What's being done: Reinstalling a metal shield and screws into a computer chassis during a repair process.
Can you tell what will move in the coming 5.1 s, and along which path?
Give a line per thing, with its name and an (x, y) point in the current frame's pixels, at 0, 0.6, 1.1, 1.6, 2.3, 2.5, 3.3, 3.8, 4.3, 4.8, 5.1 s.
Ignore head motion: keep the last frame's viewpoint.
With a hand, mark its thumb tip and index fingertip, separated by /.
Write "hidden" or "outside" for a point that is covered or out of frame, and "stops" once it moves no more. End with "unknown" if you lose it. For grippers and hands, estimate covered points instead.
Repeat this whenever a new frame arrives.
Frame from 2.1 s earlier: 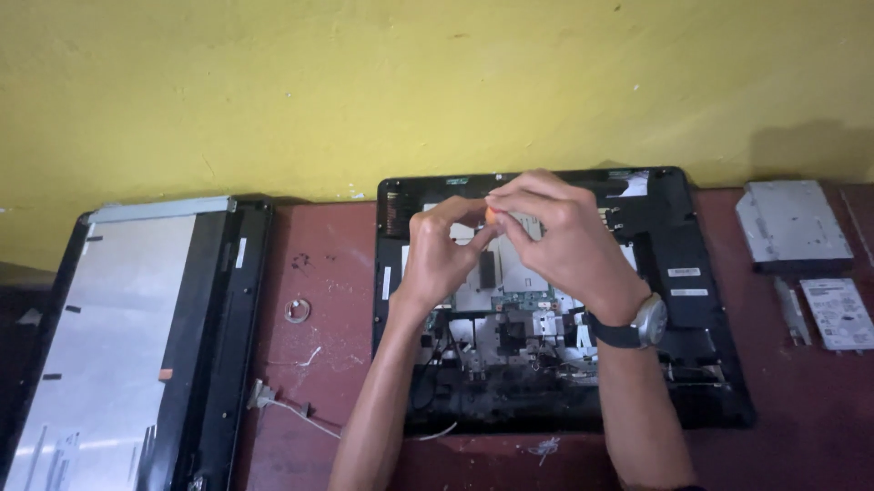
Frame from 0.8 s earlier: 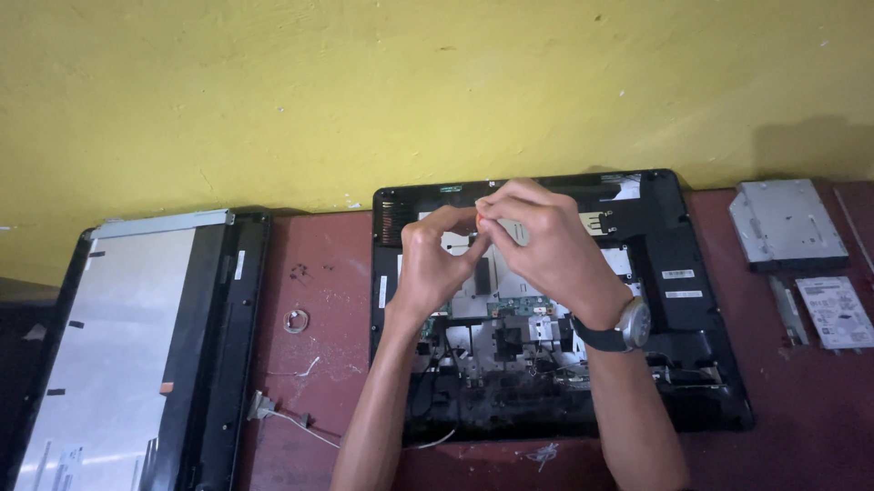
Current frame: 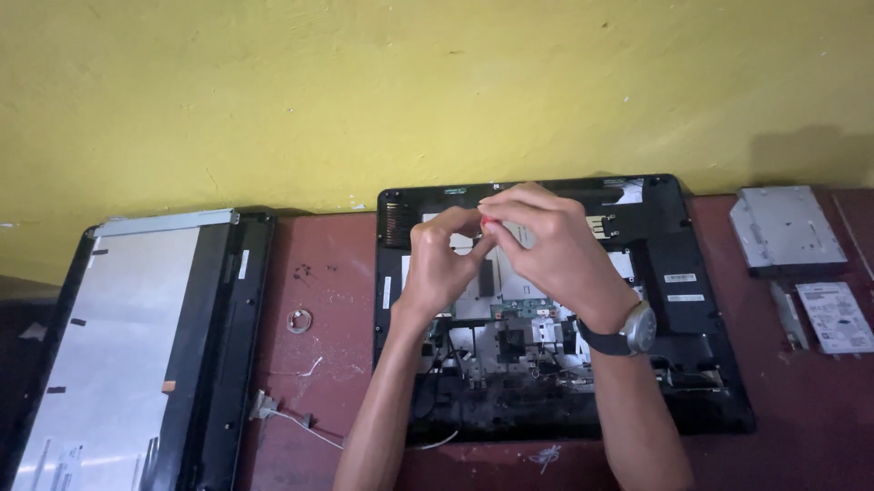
right hand: (488, 221)/(478, 218) (484, 222)/(480, 222) (491, 226)/(483, 223) (489, 226)/(485, 223) (491, 225)/(485, 223) (488, 223)/(485, 222) (490, 225)/(482, 220) (492, 225)/(489, 220) (493, 221)/(488, 223) (493, 221)/(487, 225) (496, 224)/(493, 232)

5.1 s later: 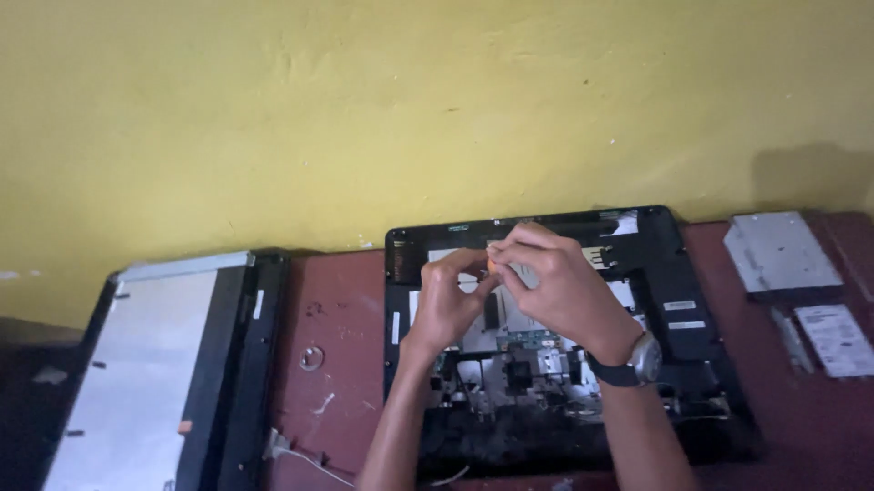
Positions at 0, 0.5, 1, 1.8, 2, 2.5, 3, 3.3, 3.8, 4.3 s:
left hand: (502, 277)/(496, 259) (495, 278)/(490, 260) (503, 279)/(496, 257) (494, 269)/(488, 253) (496, 267)/(491, 247) (498, 266)/(492, 240) (497, 272)/(492, 247) (498, 271)/(489, 252) (500, 264)/(493, 244) (496, 266)/(490, 239)
right hand: (493, 264)/(491, 272) (487, 263)/(490, 273) (488, 265)/(488, 268) (484, 256)/(483, 260) (482, 255)/(482, 253) (487, 254)/(481, 249) (487, 255)/(482, 252) (486, 253)/(482, 253) (488, 249)/(485, 245) (487, 251)/(479, 241)

